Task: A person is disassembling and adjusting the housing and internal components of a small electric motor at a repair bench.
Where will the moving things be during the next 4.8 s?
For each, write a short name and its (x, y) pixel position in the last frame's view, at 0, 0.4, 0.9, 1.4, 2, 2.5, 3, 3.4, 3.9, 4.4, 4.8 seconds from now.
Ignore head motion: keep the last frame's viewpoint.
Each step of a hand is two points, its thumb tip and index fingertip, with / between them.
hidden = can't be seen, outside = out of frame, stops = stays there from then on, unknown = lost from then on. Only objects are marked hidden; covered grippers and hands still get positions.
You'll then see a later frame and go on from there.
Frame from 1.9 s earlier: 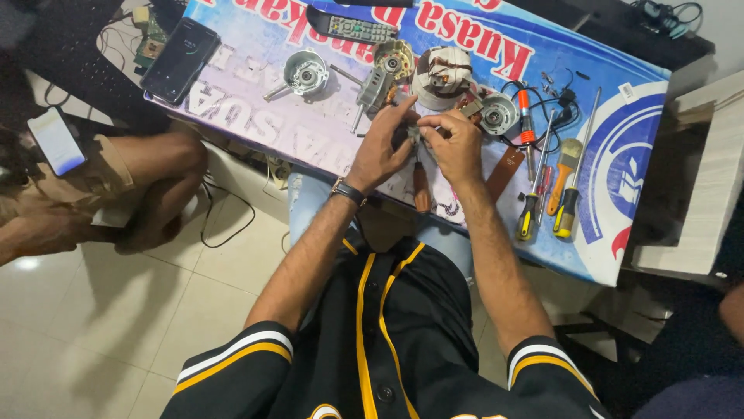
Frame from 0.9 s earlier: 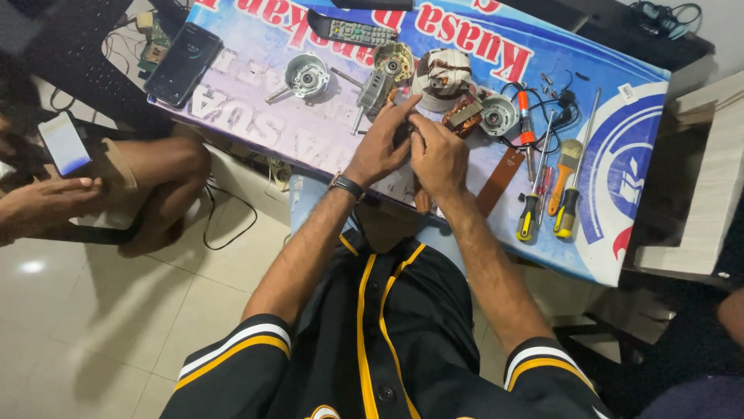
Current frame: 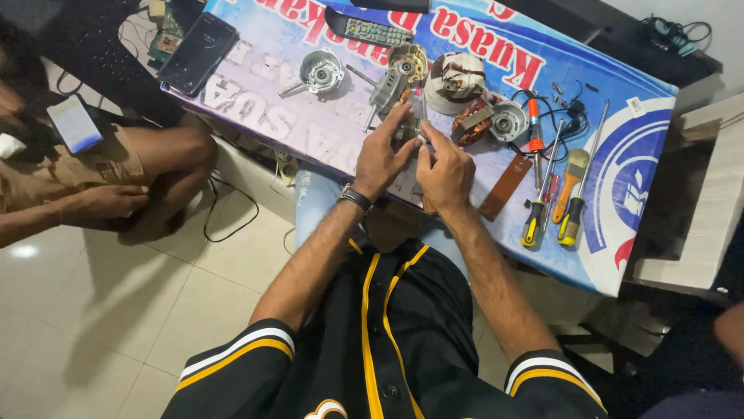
small silver electric motor: (410, 133) (414, 137) (416, 138) (418, 144) (420, 140) (417, 140) (415, 145) (404, 154) (408, 153) (411, 147) (413, 146)
left hand: (420, 141)/(410, 103) (420, 147)/(415, 109) (419, 156)/(419, 88) (416, 160)/(430, 102) (419, 155)/(421, 120) (417, 154)/(420, 118) (311, 75)/(314, 77) (302, 66)/(302, 81) (303, 69)/(302, 78) (304, 69)/(303, 74) (311, 60)/(307, 64)
right hand: (423, 146)/(420, 123) (425, 139)/(427, 125) (424, 151)/(418, 131) (417, 152)/(422, 137) (429, 151)/(424, 130) (423, 142)/(419, 131) (422, 149)/(419, 132) (402, 161)/(399, 142) (405, 160)/(404, 141) (413, 152)/(411, 133) (415, 151)/(413, 133)

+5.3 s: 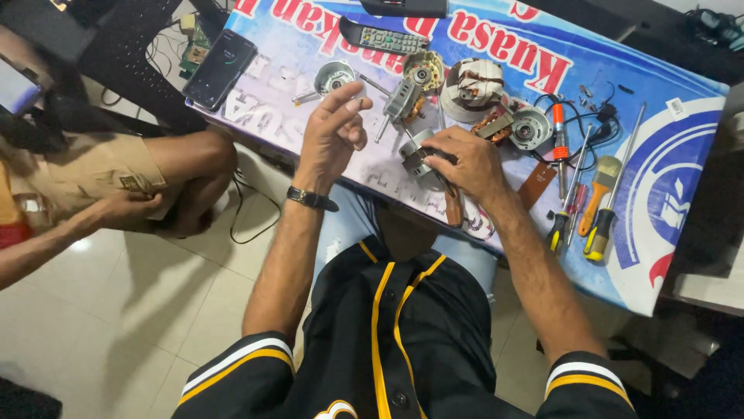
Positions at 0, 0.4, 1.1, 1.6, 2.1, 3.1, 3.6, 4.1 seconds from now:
small silver electric motor: (421, 157) (425, 156) (430, 155) (432, 159) (433, 156) (432, 151) (431, 144) (427, 143)
wooden-handled screwdriver: (450, 191) (450, 191) (450, 191) (450, 191) (450, 191) (450, 191) (450, 191) (453, 163)
left hand: (356, 103)/(358, 88) (380, 132)/(382, 120) (410, 141)/(409, 133) (423, 145)/(423, 142) (420, 148)/(423, 143) (435, 162)/(432, 143) (429, 152)/(423, 132) (419, 147)/(412, 130)
right hand: (426, 160)/(421, 143) (430, 161)/(424, 144) (433, 161)/(428, 144) (434, 160)/(430, 143) (435, 160)/(430, 142) (443, 156)/(440, 137) (477, 184)/(481, 170) (448, 203)/(459, 187)

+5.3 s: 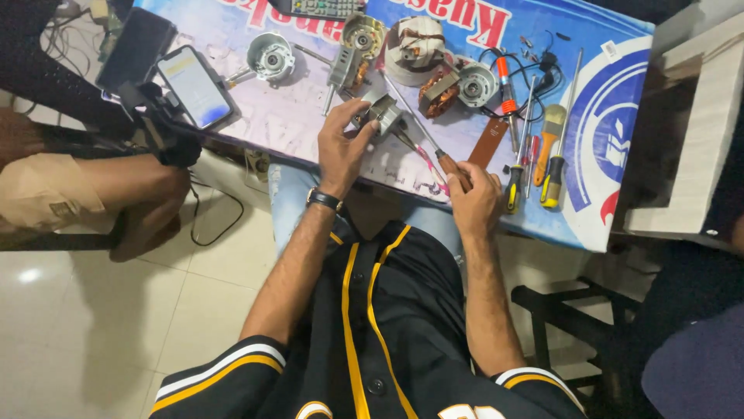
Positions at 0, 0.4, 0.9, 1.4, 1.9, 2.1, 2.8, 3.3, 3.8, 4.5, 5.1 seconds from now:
yellow-and-black screwdriver: (521, 151) (521, 151) (523, 152) (613, 154) (531, 173) (478, 182) (452, 177) (451, 177) (451, 177) (450, 177) (441, 182)
right hand: (450, 178)/(459, 164) (458, 173)/(466, 161) (507, 190)/(522, 178) (610, 192)/(626, 182) (541, 202)/(555, 182) (501, 208)/(507, 187) (482, 205)/(485, 187) (481, 203)/(484, 186) (481, 202)/(485, 186) (483, 198)/(477, 190) (460, 208)/(464, 204)

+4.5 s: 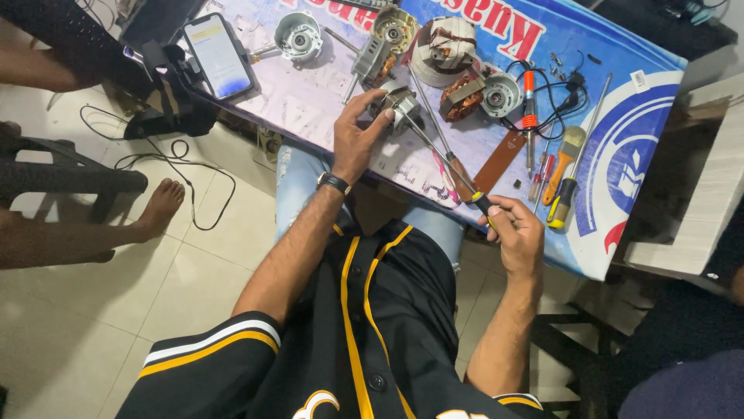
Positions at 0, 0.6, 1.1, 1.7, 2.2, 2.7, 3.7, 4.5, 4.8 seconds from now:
right hand: (493, 208)/(487, 199) (468, 215)/(472, 212) (466, 221)/(484, 212) (484, 208)/(493, 202) (468, 212)/(486, 199) (469, 215)/(479, 201) (471, 208)/(462, 207) (466, 208)/(456, 206) (461, 205)/(459, 204)

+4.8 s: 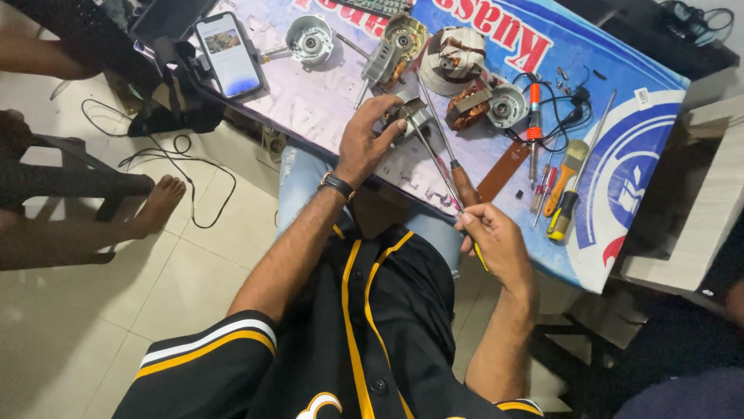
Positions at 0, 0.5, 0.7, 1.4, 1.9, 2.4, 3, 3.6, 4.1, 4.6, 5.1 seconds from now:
yellow-and-black screwdriver: (455, 198) (455, 199) (453, 199) (450, 199) (462, 196) (456, 195) (460, 192) (451, 186) (428, 232) (431, 218) (430, 212)
left hand: (405, 122)/(402, 101) (405, 123)/(402, 101) (404, 125)/(402, 103) (404, 125)/(401, 103) (404, 124)/(401, 102) (401, 125)/(400, 103) (402, 125)/(400, 103) (410, 134)/(412, 112) (408, 129)/(411, 107) (416, 147)/(410, 108) (414, 147)/(410, 108)
right hand: (464, 215)/(462, 213) (460, 213)/(459, 211) (460, 214)/(456, 211) (452, 211)/(445, 210) (464, 196)/(460, 200) (449, 199)/(455, 198) (454, 187)/(454, 187) (443, 174)/(445, 171) (420, 242)/(417, 232) (433, 238)/(435, 217) (432, 234)/(434, 213)

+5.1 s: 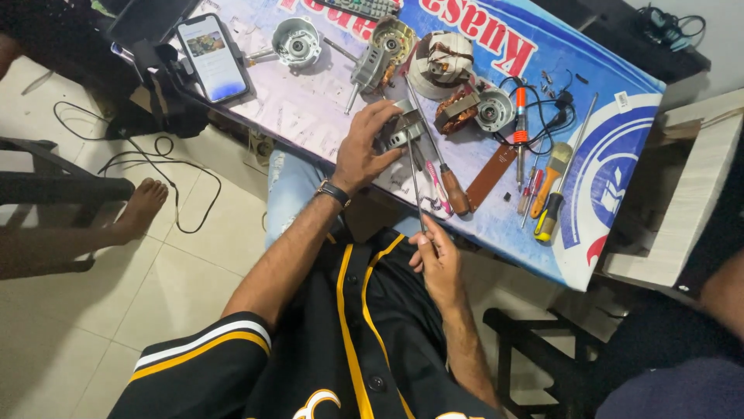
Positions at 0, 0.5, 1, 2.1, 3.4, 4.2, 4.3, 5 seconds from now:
right hand: (424, 237)/(426, 216) (423, 237)/(425, 215) (424, 236)/(424, 215) (421, 236)/(422, 214) (422, 216)/(411, 219) (408, 203)/(407, 200) (412, 200)/(415, 197) (408, 190)/(413, 183)

